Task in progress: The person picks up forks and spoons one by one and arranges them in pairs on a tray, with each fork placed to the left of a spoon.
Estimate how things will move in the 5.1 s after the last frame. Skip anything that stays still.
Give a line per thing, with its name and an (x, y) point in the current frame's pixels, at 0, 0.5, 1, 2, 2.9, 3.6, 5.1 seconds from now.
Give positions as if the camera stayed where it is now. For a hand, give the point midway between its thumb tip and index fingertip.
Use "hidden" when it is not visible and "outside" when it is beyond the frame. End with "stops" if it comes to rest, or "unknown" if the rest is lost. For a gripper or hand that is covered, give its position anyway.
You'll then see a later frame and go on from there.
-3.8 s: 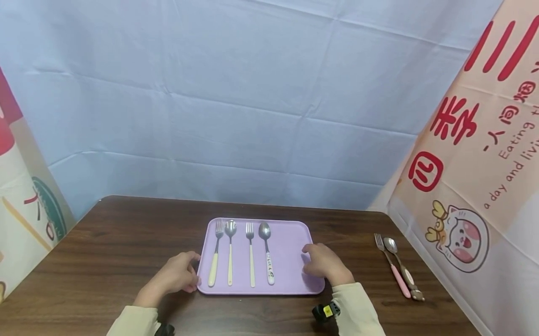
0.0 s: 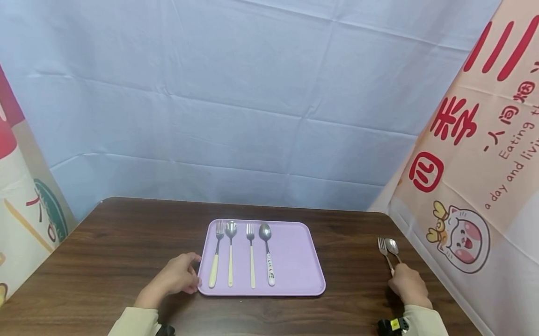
pink-handled fork: (392, 268) (393, 267) (390, 267) (383, 265) (359, 259) (341, 258) (317, 251)

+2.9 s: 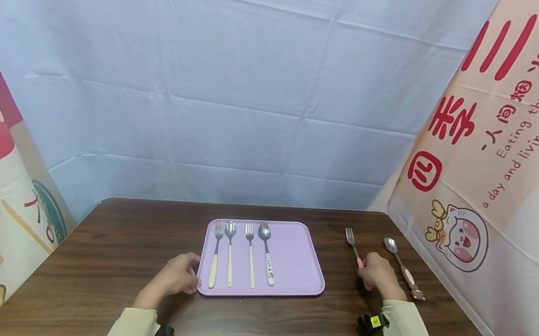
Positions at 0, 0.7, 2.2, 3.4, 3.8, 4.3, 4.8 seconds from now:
pink-handled fork: (358, 259) (340, 257) (317, 251) (291, 254) stops
right hand: (369, 273) (352, 272) (325, 261) (300, 263) (298, 268) stops

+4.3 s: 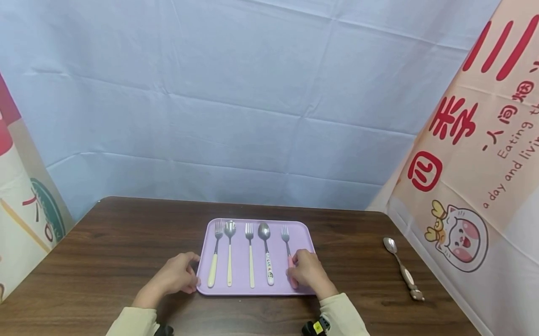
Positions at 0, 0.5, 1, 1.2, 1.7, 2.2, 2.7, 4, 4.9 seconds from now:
right hand: (297, 269) (297, 268) (298, 272) (297, 272) (297, 271) (318, 270) (336, 272) (378, 271) (398, 272)

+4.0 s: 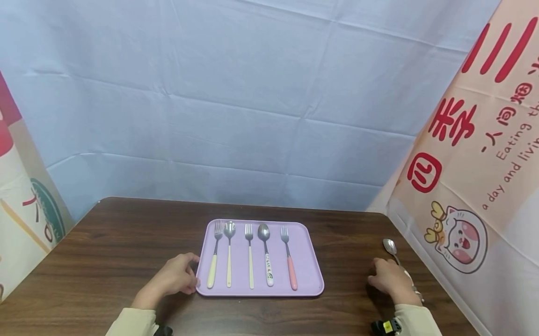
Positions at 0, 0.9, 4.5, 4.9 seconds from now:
spoon with beige figurine handle: (403, 268) (401, 265) (367, 262) (356, 260)
right hand: (377, 272) (398, 273) (372, 268) (363, 266)

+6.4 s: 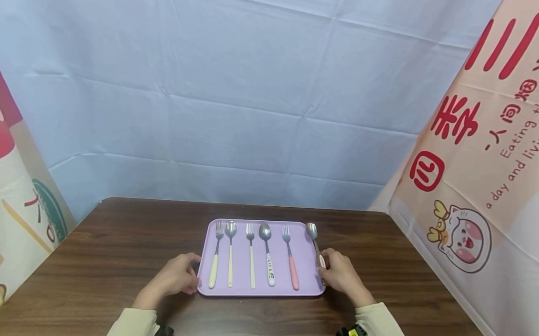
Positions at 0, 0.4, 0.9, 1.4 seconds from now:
spoon with beige figurine handle: (320, 255) (311, 255) (306, 257) (305, 258)
right hand: (327, 261) (318, 261) (312, 263) (312, 265)

